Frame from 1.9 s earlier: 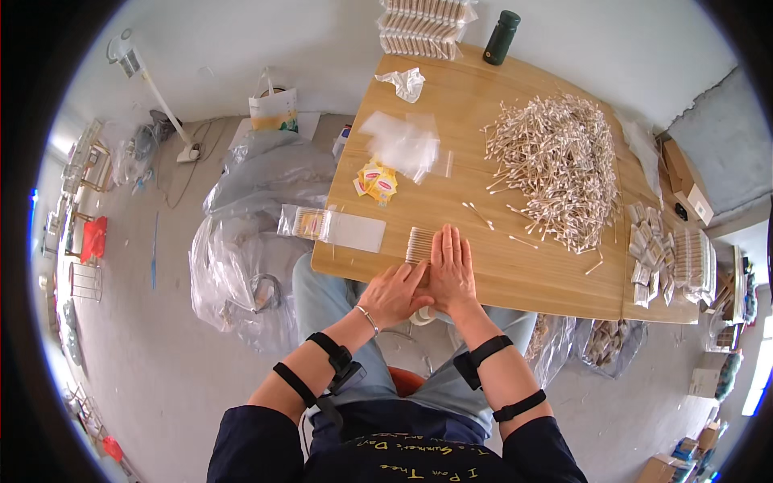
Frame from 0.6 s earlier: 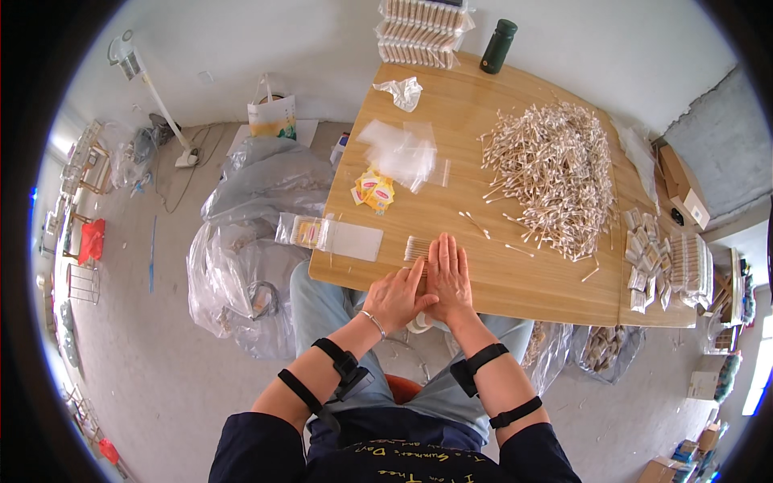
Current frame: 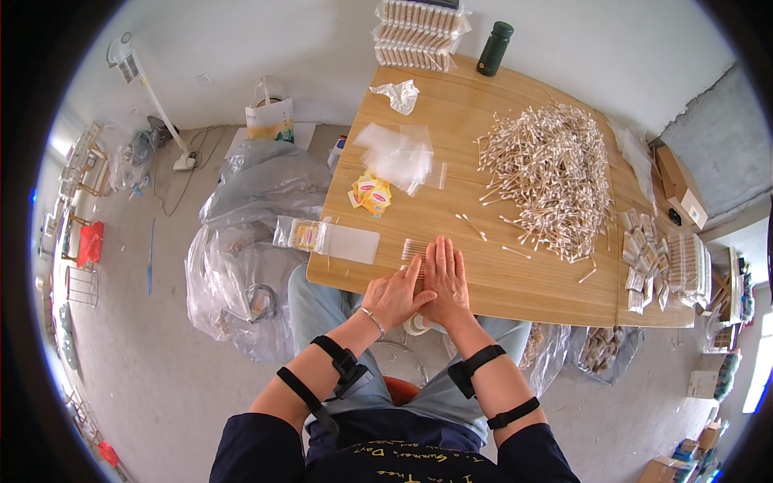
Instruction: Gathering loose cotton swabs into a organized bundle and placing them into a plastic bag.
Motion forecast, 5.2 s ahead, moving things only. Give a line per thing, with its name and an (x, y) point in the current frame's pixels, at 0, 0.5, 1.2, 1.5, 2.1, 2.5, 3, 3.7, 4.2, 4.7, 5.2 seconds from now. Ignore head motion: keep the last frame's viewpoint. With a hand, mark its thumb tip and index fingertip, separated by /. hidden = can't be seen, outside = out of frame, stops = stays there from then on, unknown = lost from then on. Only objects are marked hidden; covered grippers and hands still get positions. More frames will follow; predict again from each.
bundle of cotton swabs: (415, 256) (415, 257) (416, 257) (415, 256) (413, 264) (412, 266) (407, 267) (404, 266) (368, 249) (348, 246) (318, 242)
clear plastic bag with yellow label: (302, 234) (302, 234) (302, 234) (302, 234) (302, 234) (302, 234) (302, 234) (302, 234) (302, 234) (302, 234) (316, 244)
left hand: (437, 294)/(414, 256) (438, 286)/(415, 250) (436, 279)/(416, 245) (432, 276)/(413, 241) (413, 238)/(411, 234) (406, 262)/(405, 238) (391, 252)/(399, 234) (388, 253)/(397, 235) (351, 235)/(366, 222) (332, 234)/(335, 217) (302, 223)/(310, 212)

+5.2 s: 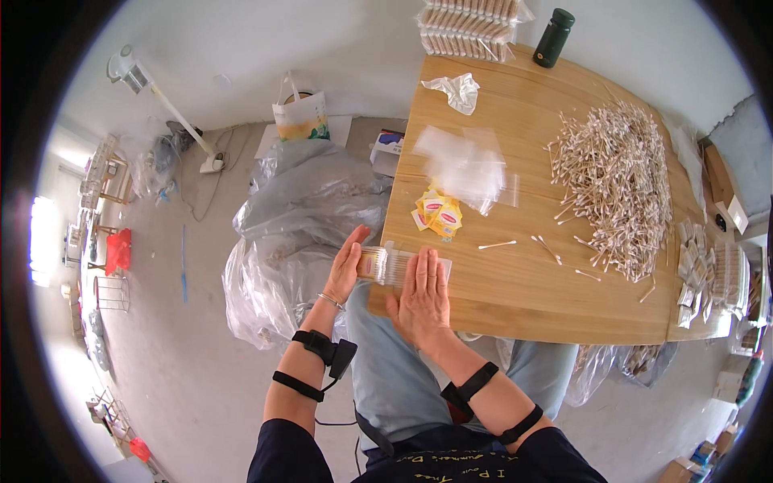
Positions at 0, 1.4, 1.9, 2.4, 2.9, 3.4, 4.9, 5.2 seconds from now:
clear plastic bag with yellow label: (372, 263) (364, 261) (360, 259) (356, 258) (361, 260) (363, 262) (365, 261) (369, 260)
left hand: (357, 242)/(362, 226) (348, 255)/(342, 246) (375, 261)/(379, 263) (377, 259)/(378, 255) (377, 266)/(379, 263) (372, 271)/(375, 269) (377, 273)/(375, 267) (361, 244)/(370, 243)
right hand: (389, 295)/(418, 256) (384, 256)/(390, 226) (381, 257)/(378, 235) (372, 255)/(374, 235) (375, 252)/(375, 234) stops

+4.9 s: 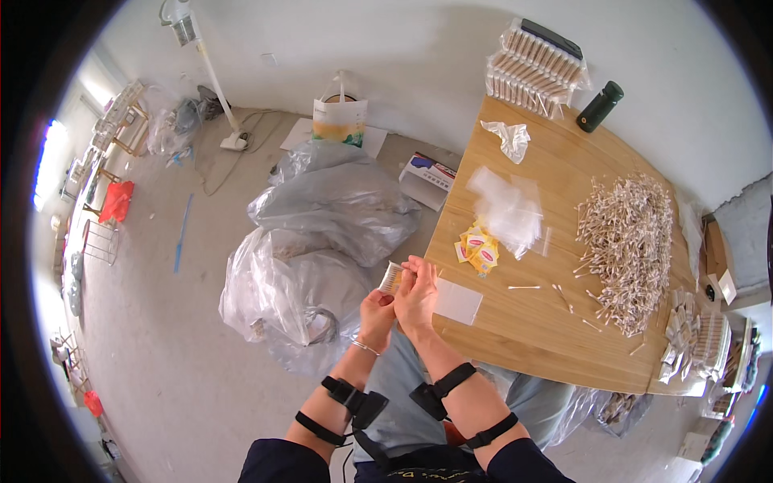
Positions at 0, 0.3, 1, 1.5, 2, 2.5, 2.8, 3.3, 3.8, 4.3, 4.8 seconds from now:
bundle of cotton swabs: (394, 279) (399, 278) (400, 274) (380, 295) hidden hidden hidden (529, 394) (533, 393) (534, 401) (522, 398)
clear plastic bag with yellow label: (394, 279) (399, 278) (400, 274) (380, 295) hidden hidden hidden (529, 394) (533, 393) (534, 401) (531, 405)
left hand: (403, 293)/(400, 287) (393, 262)/(399, 263) (395, 258)/(396, 271) (371, 276)/(374, 284) (493, 349)/(500, 355) (507, 389)/(519, 363) (524, 413)/(530, 394) (534, 409)/(545, 389) (536, 409)/(543, 394) (533, 408)/(541, 396) (523, 412)/(536, 401)
right hand: (409, 270)/(411, 258) (409, 270)/(410, 259) (396, 273)/(416, 245) (425, 251)/(393, 247) (539, 332)/(517, 333) (505, 394)/(512, 383) (515, 391)/(512, 372) (547, 403)/(553, 397) (545, 402)/(552, 403) (553, 410)/(562, 409) (557, 411)/(563, 396)

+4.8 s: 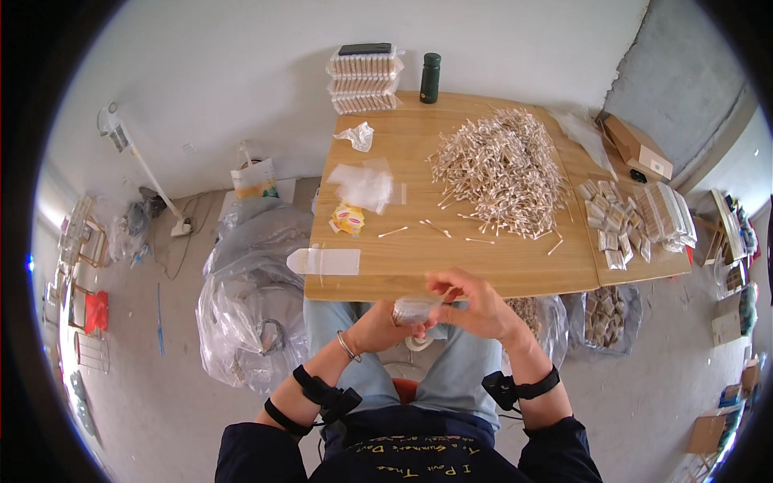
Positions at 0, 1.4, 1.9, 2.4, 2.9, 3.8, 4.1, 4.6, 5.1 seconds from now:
bundle of cotton swabs: (412, 313) hidden hidden hidden hidden (407, 286) (405, 287) (410, 283) (413, 280)
clear plastic bag with yellow label: (414, 312) (410, 288) (413, 284) (415, 282) (414, 283) (407, 284) (406, 285) (411, 278) (413, 279)
left hand: (421, 327)/(429, 312) (403, 284)/(404, 283) (407, 283)/(409, 282) (401, 290)/(408, 282) (402, 294)/(409, 283) (400, 276)/(400, 271) (397, 280)/(396, 276) (407, 278)/(405, 273) (404, 272)/(404, 275)
right hand: (434, 304)/(433, 288) (417, 284)/(416, 282) (420, 282)/(421, 282) (428, 285)/(424, 279) (430, 293)/(423, 278) (413, 274)/(412, 269) (416, 282)/(417, 279) (415, 278)/(416, 273) (414, 273)/(416, 273)

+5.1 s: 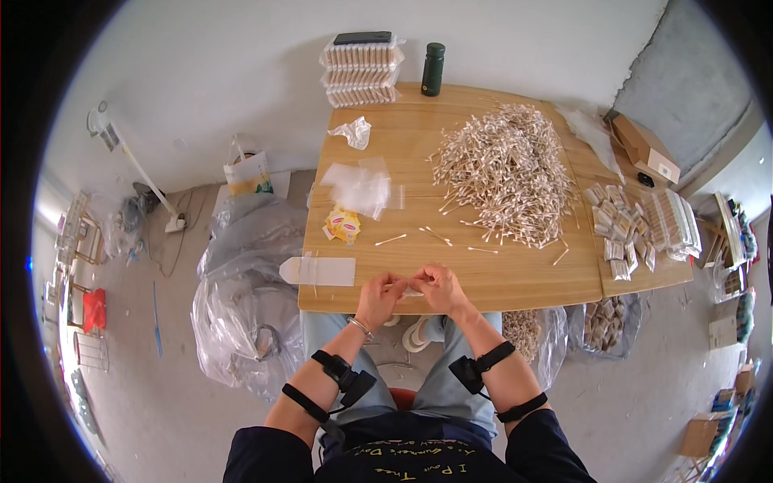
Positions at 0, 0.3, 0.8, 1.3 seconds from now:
bundle of cotton swabs: (412, 290) (412, 290) (411, 288) (429, 293)
clear plastic bag with yellow label: (412, 289) (412, 288) (411, 287) (429, 291)
left hand: (402, 281)/(402, 284) (402, 284)/(402, 288) (399, 282)/(400, 278) (408, 299)/(409, 273)
right hand: (413, 283)/(414, 282) (416, 280)/(414, 281) (425, 285)/(419, 281) (435, 273)/(431, 277)

